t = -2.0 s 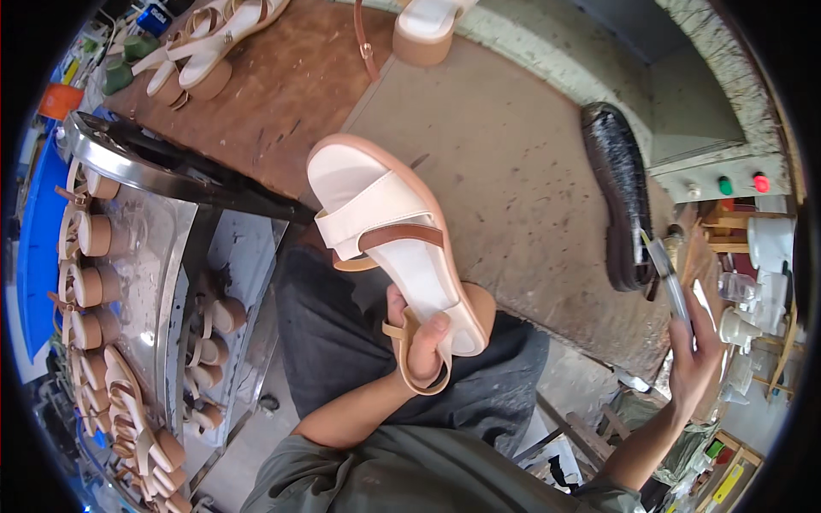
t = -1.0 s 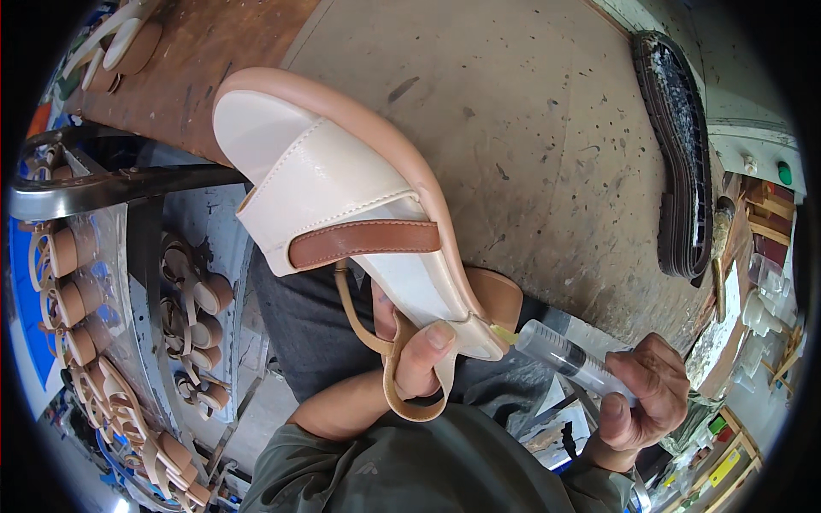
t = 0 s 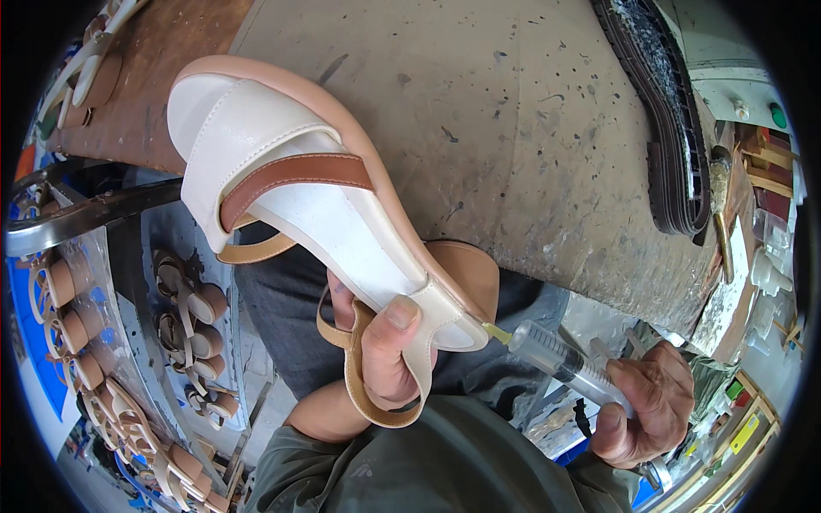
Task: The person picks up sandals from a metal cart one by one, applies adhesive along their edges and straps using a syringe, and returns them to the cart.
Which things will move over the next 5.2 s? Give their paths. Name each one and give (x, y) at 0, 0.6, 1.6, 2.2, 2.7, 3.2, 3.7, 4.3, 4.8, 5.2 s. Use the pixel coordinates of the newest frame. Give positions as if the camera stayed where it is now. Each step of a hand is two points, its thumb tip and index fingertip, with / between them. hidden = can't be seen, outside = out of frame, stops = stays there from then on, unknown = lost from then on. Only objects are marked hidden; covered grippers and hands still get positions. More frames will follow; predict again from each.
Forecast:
cream and tan block-heel sandal: (331, 212) (328, 223) (363, 254) (360, 311) (437, 393) (455, 356) (421, 278) (415, 293) stops
clear plastic syringe: (566, 366) (573, 371) (542, 385) (610, 351) (712, 369) (655, 274) (708, 199) (562, 297) (580, 323) (590, 351)
left hand: (389, 311)/(368, 225) (384, 314)/(378, 235) (371, 315)/(390, 253) (362, 351)/(403, 288) (441, 452)/(444, 372) (422, 380)/(443, 355) (383, 309)/(394, 279) (386, 321)/(385, 285) (386, 326)/(385, 286) (402, 325)/(400, 295)
right hand: (601, 402)/(617, 362) (607, 406)/(624, 370) (562, 419)/(573, 391) (538, 459)/(608, 359) (534, 461)/(718, 365) (593, 378)/(677, 266) (713, 232)/(727, 198) (602, 353)/(606, 280) (634, 374)/(644, 307) (645, 402)/(666, 350)

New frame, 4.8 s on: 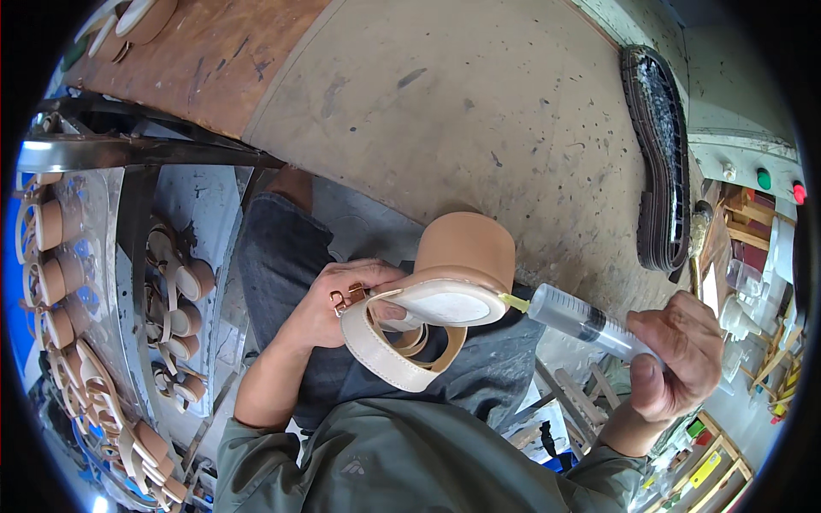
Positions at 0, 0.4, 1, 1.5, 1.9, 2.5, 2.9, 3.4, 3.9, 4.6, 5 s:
cream and tan block-heel sandal: (434, 295) (431, 295) (431, 296) (423, 298) (418, 297) (423, 302) (416, 299) (415, 298) (422, 303) (424, 314) (423, 314)
clear plastic syringe: (590, 326) (594, 350) (585, 359) (570, 366) (559, 374) (551, 391) (553, 391) (553, 399) (553, 408) (553, 424) (553, 424)
left hand: (403, 320)/(408, 283) (419, 321)/(419, 294) (423, 333)/(426, 299) (420, 335)/(426, 302) (418, 375)/(433, 308) (421, 348)/(446, 306) (432, 345)/(432, 312) (420, 347)/(424, 312) (412, 338)/(430, 309) (422, 339)/(439, 307) (421, 337)/(438, 305)
right hand: (631, 364)/(637, 319) (636, 391)/(651, 354) (623, 397)/(636, 359) (606, 402)/(617, 369) (597, 410)/(604, 373) (584, 423)/(593, 388) (582, 428)/(594, 392) (585, 438)/(595, 403) (593, 439)/(597, 407) (584, 451)/(594, 426) (586, 454)/(595, 430)

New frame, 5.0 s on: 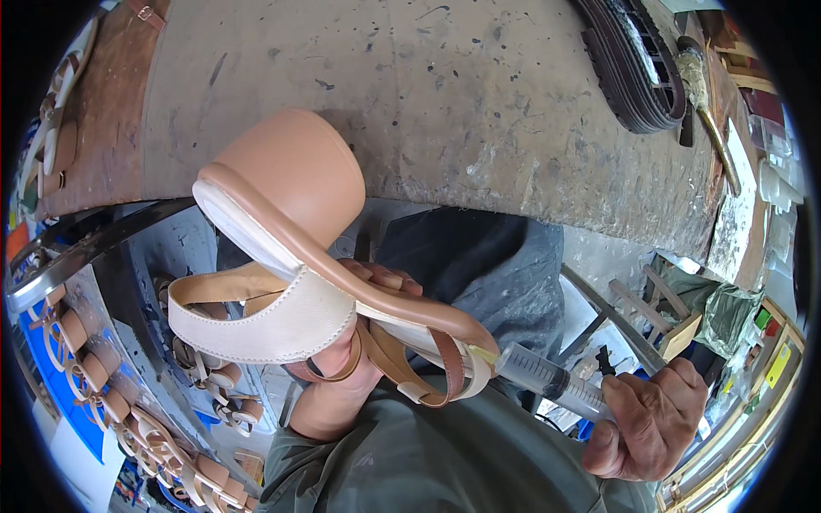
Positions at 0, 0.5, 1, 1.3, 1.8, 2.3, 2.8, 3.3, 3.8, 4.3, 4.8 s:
cream and tan block-heel sandal: (339, 285) (339, 286) (347, 287) (354, 285) (374, 281) (374, 272) (377, 269) (385, 354) (334, 254) (318, 246) (323, 245)
clear plastic syringe: (554, 383) (561, 388) (569, 395) (575, 401) (582, 399) (599, 389) (692, 208) (628, 214) (671, 64) (589, 223) (543, 211)
left hand: (341, 312)/(358, 269) (331, 310)/(356, 268) (327, 298)/(346, 262) (316, 293)/(342, 259) (311, 298)/(347, 250) (304, 288)/(341, 235) (279, 398)/(275, 350) (357, 382)/(342, 330) (297, 290)/(289, 263) (268, 279)/(260, 241) (269, 281)/(257, 240)
right hand: (605, 422)/(618, 383) (611, 426)/(625, 389) (612, 432)/(624, 399) (615, 432)/(624, 404) (615, 426)/(626, 401) (636, 411)/(647, 376) (598, 360)/(648, 263) (586, 325)/(628, 210) (701, 139)/(697, 82) (647, 288)/(644, 207) (599, 259)/(600, 192)

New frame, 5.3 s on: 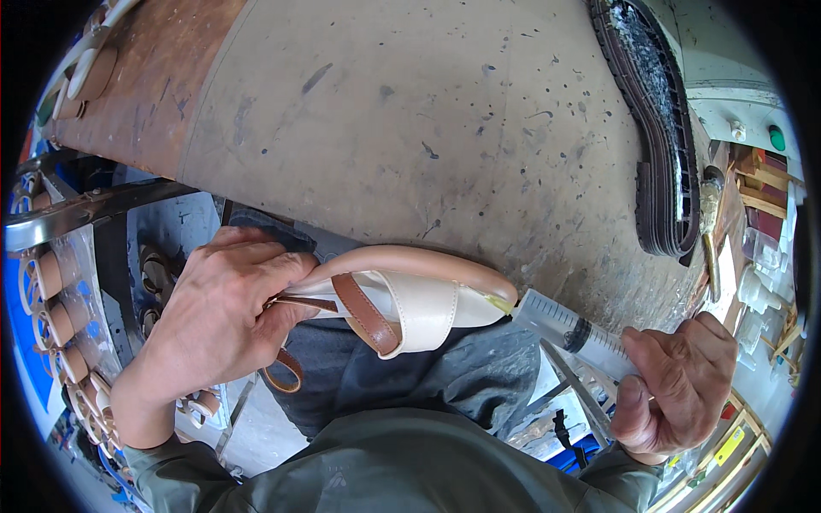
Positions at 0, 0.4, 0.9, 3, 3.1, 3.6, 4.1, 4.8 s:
cream and tan block-heel sandal: (378, 295) (389, 297) (391, 307) (430, 321) (428, 323) (422, 327) (425, 331) (430, 328)
clear plastic syringe: (576, 336) (588, 343) (596, 352) (589, 381) (589, 381) (586, 395) (578, 406) (559, 413)
left hand: (299, 310)/(304, 276) (313, 318)/(312, 287) (336, 329)/(338, 299) (426, 378)/(422, 322) (427, 374)/(420, 322) (429, 389)/(439, 322) (424, 411)/(447, 332) (447, 414)/(474, 354)
right hand: (629, 372)/(639, 327) (638, 379)/(647, 339) (637, 390)/(648, 353) (625, 408)/(631, 380) (623, 408)/(629, 381) (622, 423)/(628, 393) (611, 431)/(617, 406) (588, 447)/(593, 426)

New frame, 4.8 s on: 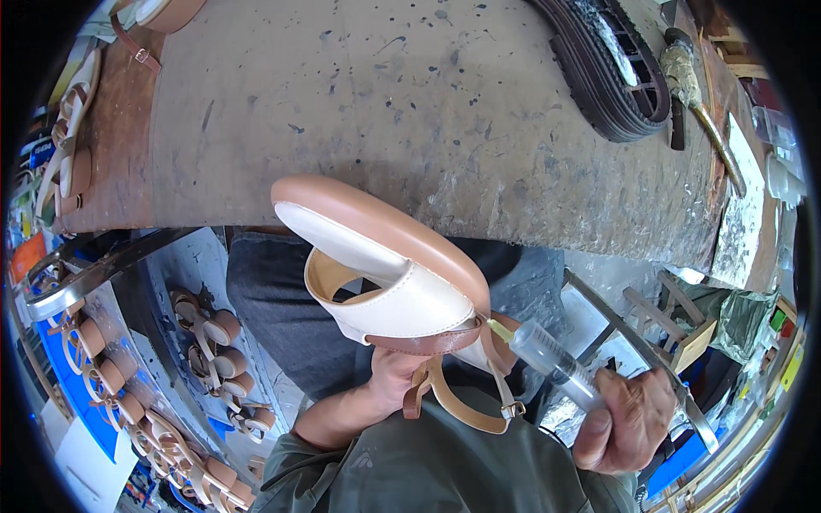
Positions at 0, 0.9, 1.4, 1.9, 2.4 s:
clear plastic syringe: (559, 368) (564, 392) (566, 389) (567, 392) (567, 408)
left hand: (429, 380)/(459, 312) (451, 345)/(459, 306) (456, 343)/(485, 316) (444, 337)/(470, 313) (430, 328)/(457, 296)
right hand: (600, 409)/(608, 380) (599, 427)/(608, 394) (599, 426)/(611, 394) (602, 432)/(612, 405) (596, 443)/(611, 417)

